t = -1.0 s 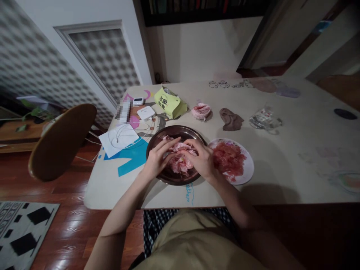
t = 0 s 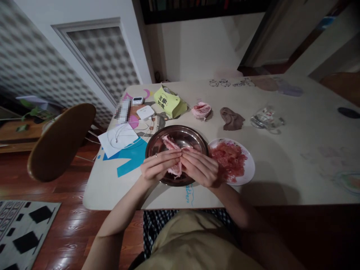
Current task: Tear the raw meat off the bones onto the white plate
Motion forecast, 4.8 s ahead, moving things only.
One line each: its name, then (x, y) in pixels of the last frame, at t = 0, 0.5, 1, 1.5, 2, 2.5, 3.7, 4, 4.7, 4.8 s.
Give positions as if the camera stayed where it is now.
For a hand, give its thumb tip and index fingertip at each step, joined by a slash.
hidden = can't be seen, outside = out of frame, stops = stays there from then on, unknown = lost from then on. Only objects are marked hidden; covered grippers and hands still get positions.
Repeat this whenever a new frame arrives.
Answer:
pink fleshy piece with white membrane: (178, 160) (178, 163) (177, 159) (178, 159) (176, 157) (177, 157) (174, 155) stops
left hand: (171, 168)/(181, 161) (172, 170)/(181, 165) (171, 163)/(178, 154) (174, 161)/(182, 155) (174, 158)/(182, 149) (175, 160)/(183, 151) (175, 156)/(177, 147) stops
right hand: (181, 165)/(177, 159) (183, 168)/(176, 165) (182, 165)/(176, 160) (181, 166)/(177, 159) (183, 165)/(176, 158) (183, 157)/(177, 157) (179, 157)/(174, 153) stops

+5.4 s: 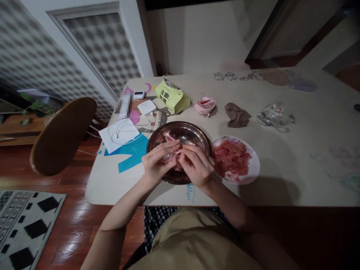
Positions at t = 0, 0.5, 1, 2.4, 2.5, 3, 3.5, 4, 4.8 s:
pink fleshy piece with white membrane: (178, 153) (183, 146) (184, 146) (184, 146) (185, 146) (188, 145) (188, 145) (190, 146) (191, 148)
left hand: (178, 154)/(180, 148) (185, 147)/(190, 133) (181, 152)/(189, 140) (183, 148)/(190, 138) (180, 149)/(190, 138) (183, 147)/(192, 136) (180, 147)/(190, 138) (180, 146)/(188, 138) (187, 148)/(191, 142)
right hand: (183, 151)/(178, 150) (188, 146)/(182, 141) (187, 151)/(182, 146) (188, 152)/(184, 146) (190, 148)/(185, 143) (195, 144)/(189, 143) (195, 145)/(191, 142) (197, 144)/(194, 146) (198, 142)/(197, 149)

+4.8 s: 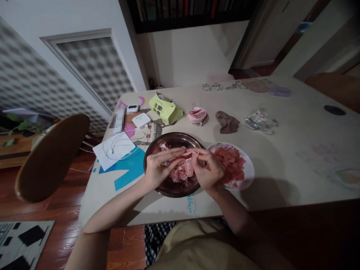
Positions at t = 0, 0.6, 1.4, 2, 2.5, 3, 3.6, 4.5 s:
pink fleshy piece with white membrane: (187, 160) (179, 147) (178, 148) (178, 155) (175, 155) (178, 158) (180, 158) (182, 156)
left hand: (184, 160)/(187, 154) (178, 150)/(177, 144) (180, 156)/(175, 142) (180, 159)/(182, 152) (181, 159)/(180, 145) (174, 162)/(186, 160) (175, 166)/(187, 158) (173, 168)/(183, 157)
right hand: (193, 153)/(193, 160) (185, 153)/(184, 153) (187, 156)/(184, 149) (189, 158)/(185, 150) (184, 162)/(178, 154) (193, 162)/(181, 160) (188, 170)/(177, 167) (184, 165)/(183, 158)

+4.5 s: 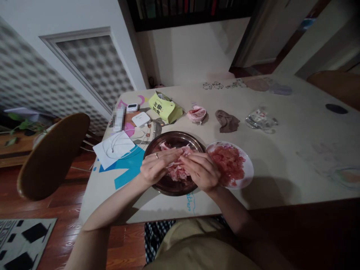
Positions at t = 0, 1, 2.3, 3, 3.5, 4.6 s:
pink fleshy piece with white membrane: (181, 155) (183, 162) (184, 161) (170, 161) (175, 158) (179, 160)
left hand: (172, 166)/(181, 156) (173, 170)/(184, 161) (173, 169)/(179, 159) (174, 160)/(174, 156) (175, 161)/(174, 155) (173, 164)/(182, 156)
right hand: (183, 164)/(182, 157) (191, 162)/(182, 165) (199, 155)/(190, 156) (174, 165)/(169, 156) (181, 158)/(176, 154) (184, 162)/(179, 157)

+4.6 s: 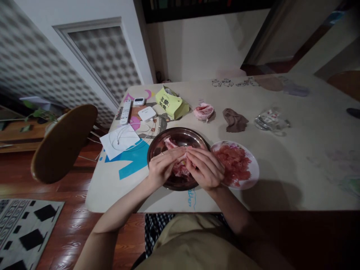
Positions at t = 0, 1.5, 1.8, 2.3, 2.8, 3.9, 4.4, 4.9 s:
left hand: (178, 160)/(188, 152) (176, 166)/(187, 159) (175, 166)/(187, 159) (176, 164)/(187, 154) (177, 167)/(188, 157) (178, 162)/(186, 154) (178, 159)/(187, 149) (183, 162)/(187, 148)
right hand: (189, 158)/(185, 153) (189, 162)/(183, 159) (189, 161)/(184, 158) (188, 161)/(181, 159) (190, 160)/(185, 163) (188, 160)/(182, 160) (191, 154)/(189, 158) (191, 153)/(188, 156)

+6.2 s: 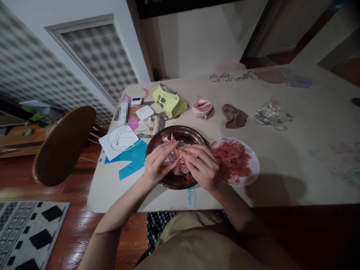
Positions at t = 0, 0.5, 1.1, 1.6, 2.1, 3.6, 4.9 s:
left hand: (179, 157)/(179, 144) (183, 162)/(183, 148) (179, 157)/(174, 141) (183, 167)/(177, 145) (185, 167)/(180, 160) (169, 162)/(173, 161) (173, 162)/(179, 157)
right hand: (187, 156)/(177, 151) (187, 157)/(179, 153) (186, 157)/(180, 155) (185, 157)/(178, 153) (184, 162)/(178, 159) (193, 158)/(186, 152) (186, 163)/(179, 158)

